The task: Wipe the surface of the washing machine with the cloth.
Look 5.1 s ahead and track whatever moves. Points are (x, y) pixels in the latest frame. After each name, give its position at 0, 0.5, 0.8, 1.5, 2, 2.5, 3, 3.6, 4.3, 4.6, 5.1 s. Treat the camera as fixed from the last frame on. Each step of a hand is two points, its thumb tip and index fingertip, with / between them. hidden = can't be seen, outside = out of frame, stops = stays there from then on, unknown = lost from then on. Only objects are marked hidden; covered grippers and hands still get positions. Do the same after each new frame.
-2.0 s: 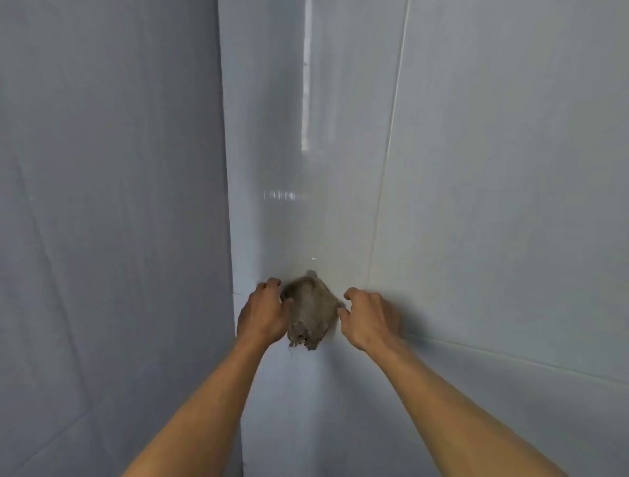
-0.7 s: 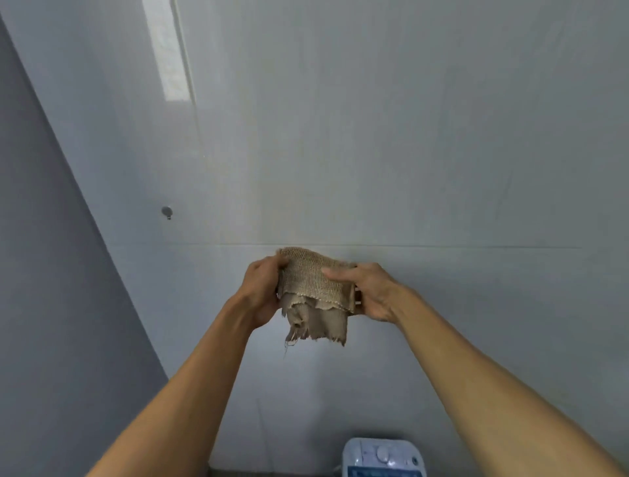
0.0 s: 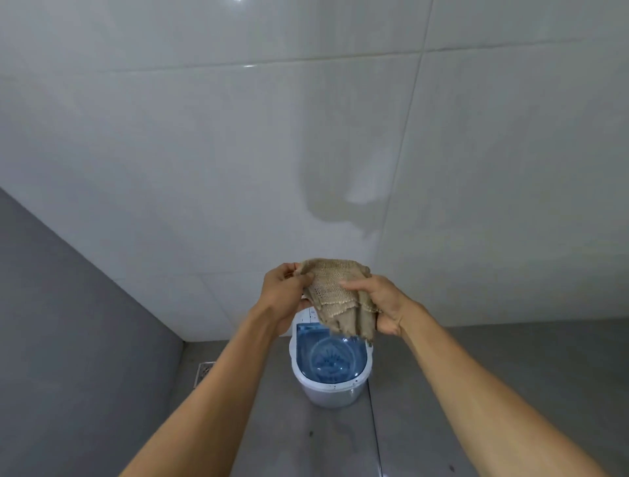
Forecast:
beige frayed cloth: (339, 295) (329, 334) (325, 337) (338, 325) (300, 326) (301, 315) (296, 317) (293, 323) (306, 305) (303, 319) (302, 318)
left hand: (311, 279)/(313, 274) (310, 328)/(307, 325) (311, 333)/(308, 332) (313, 349)/(310, 340) stops
right hand: (335, 292)/(332, 287) (324, 338)/(323, 326) (326, 340)/(322, 329) (338, 315)/(334, 314) (311, 332)/(300, 324) (298, 319)/(292, 311) (290, 322)/(290, 321) (294, 330)/(289, 330) (307, 312)/(304, 304) (310, 327)/(300, 318) (311, 328)/(303, 325)

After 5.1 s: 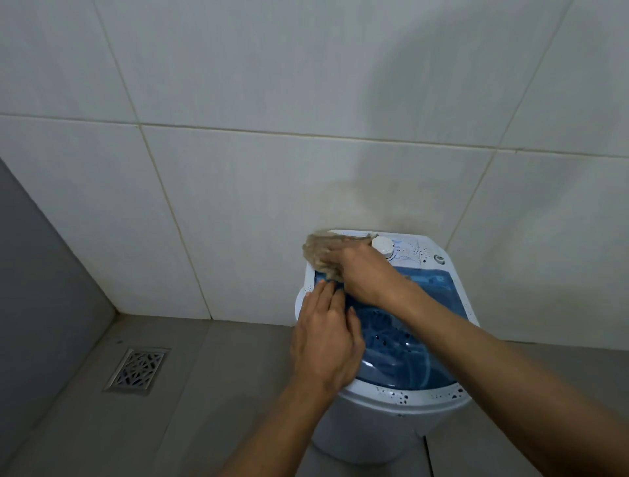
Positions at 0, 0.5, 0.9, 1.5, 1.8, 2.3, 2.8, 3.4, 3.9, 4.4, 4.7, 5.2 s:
beige frayed cloth: (327, 252) (349, 237) (416, 242) (327, 238) (318, 247) (411, 240) (406, 243) (408, 244) (411, 248) (435, 250) (436, 249) (440, 256)
right hand: (344, 274)/(328, 269) (349, 231)/(334, 234) (414, 230)/(395, 238) (328, 231)/(315, 238) (324, 235)/(306, 248) (420, 229)/(392, 236) (410, 247)/(399, 246) (409, 251)/(399, 234) (417, 256)/(411, 239) (440, 253)/(433, 239) (442, 252)/(436, 241) (447, 252)/(440, 251)

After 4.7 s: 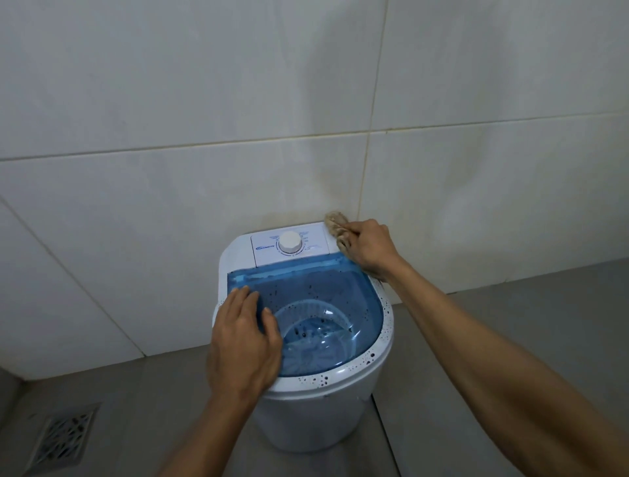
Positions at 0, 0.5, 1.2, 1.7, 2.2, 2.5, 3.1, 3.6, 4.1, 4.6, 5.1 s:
beige frayed cloth: (341, 233) (345, 239) (313, 235) (310, 256) (247, 265) (292, 259) (283, 247) (296, 263) (320, 244) (289, 238) (288, 242)
right hand: (345, 235)/(341, 225) (349, 234)/(345, 234) (312, 237)/(301, 225) (306, 257)/(297, 251) (252, 270)/(245, 259) (291, 271)/(288, 263) (265, 231)/(259, 238) (300, 260)/(291, 258) (324, 223)/(312, 228) (280, 235)/(279, 219) (280, 240)/(279, 225)

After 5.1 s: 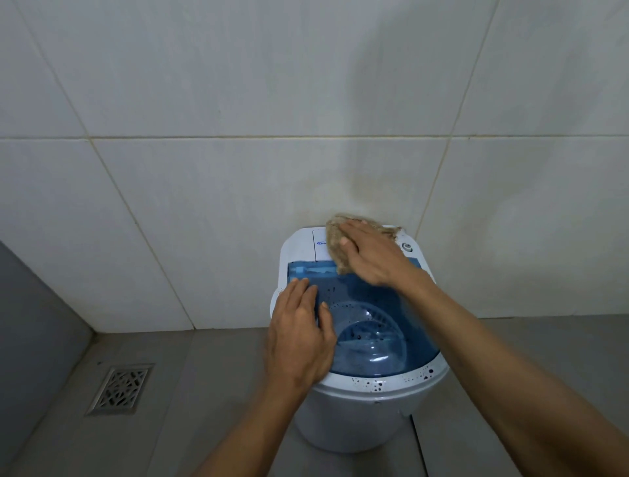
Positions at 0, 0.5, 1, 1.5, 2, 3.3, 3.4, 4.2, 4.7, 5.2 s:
beige frayed cloth: (350, 240) (369, 252) (386, 247) (401, 250) (407, 261) (420, 320) (428, 304) (427, 357) (382, 365) (367, 373)
right hand: (343, 238)/(342, 223) (369, 265)/(359, 253) (383, 259)/(378, 234) (389, 256)/(400, 227) (392, 262)/(412, 235) (426, 321)/(425, 291) (435, 300)/(435, 278) (427, 363)/(428, 325) (362, 400)/(357, 358) (347, 407)/(336, 361)

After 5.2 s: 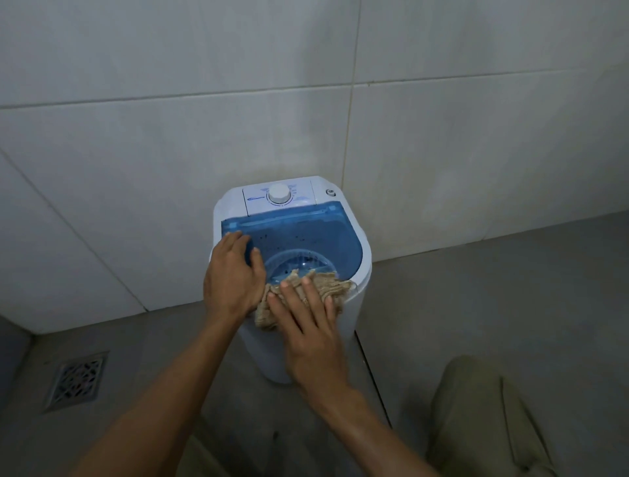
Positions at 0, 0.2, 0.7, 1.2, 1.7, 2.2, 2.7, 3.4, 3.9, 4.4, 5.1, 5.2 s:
beige frayed cloth: (300, 297) (350, 282) (326, 290) (330, 286) (344, 256) (322, 221) (320, 225) (299, 220) (295, 233) (299, 227) (285, 230) (299, 229)
left hand: (254, 250)/(249, 241) (253, 250)/(248, 244) (255, 250)/(249, 243) (255, 249)/(249, 243) (254, 249)/(248, 240) (253, 250)/(250, 243) (249, 247)/(242, 230) (250, 248)/(242, 231) (250, 249)/(245, 235) (250, 255)/(243, 233) (250, 258)/(247, 236) (250, 258)/(247, 242)
right hand: (286, 327)/(272, 292) (349, 311)/(335, 276) (325, 320)/(307, 288) (317, 304)/(306, 278) (332, 265)/(328, 241) (315, 225)/(314, 204) (307, 232)/(303, 211) (292, 223)/(279, 214) (288, 235)/(269, 224) (307, 238)/(278, 225) (274, 251)/(249, 222) (296, 245)/(272, 222)

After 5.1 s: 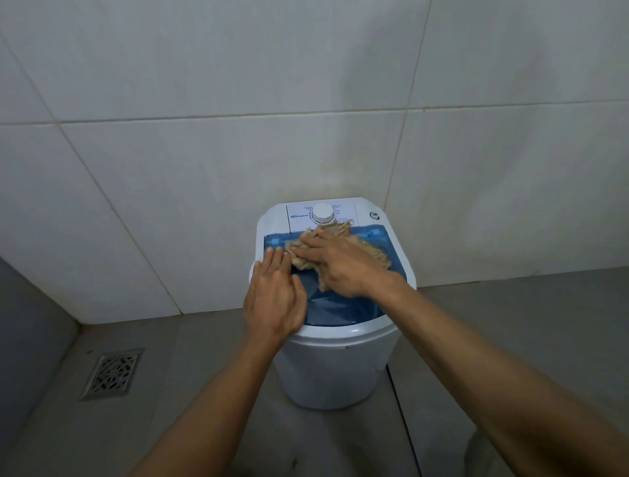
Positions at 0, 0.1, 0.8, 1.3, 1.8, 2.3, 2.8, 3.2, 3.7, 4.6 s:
beige frayed cloth: (326, 251) (341, 251) (370, 240) (342, 241) (369, 259) (370, 270) (371, 294) (364, 297) (362, 296) (356, 296)
left hand: (290, 277)/(288, 254) (290, 277)/(287, 260) (291, 276)/(288, 267) (289, 278)/(287, 266) (290, 276)/(290, 265) (291, 275)/(287, 265) (290, 275)/(289, 270) (291, 275)/(289, 267) stops
right hand: (314, 271)/(292, 240) (336, 267)/(314, 241) (362, 261)/(361, 219) (321, 268)/(314, 225) (363, 269)/(355, 251) (379, 275)/(369, 258) (362, 300)/(342, 279) (350, 304)/(338, 281) (350, 304)/(340, 284) (344, 308)/(336, 281)

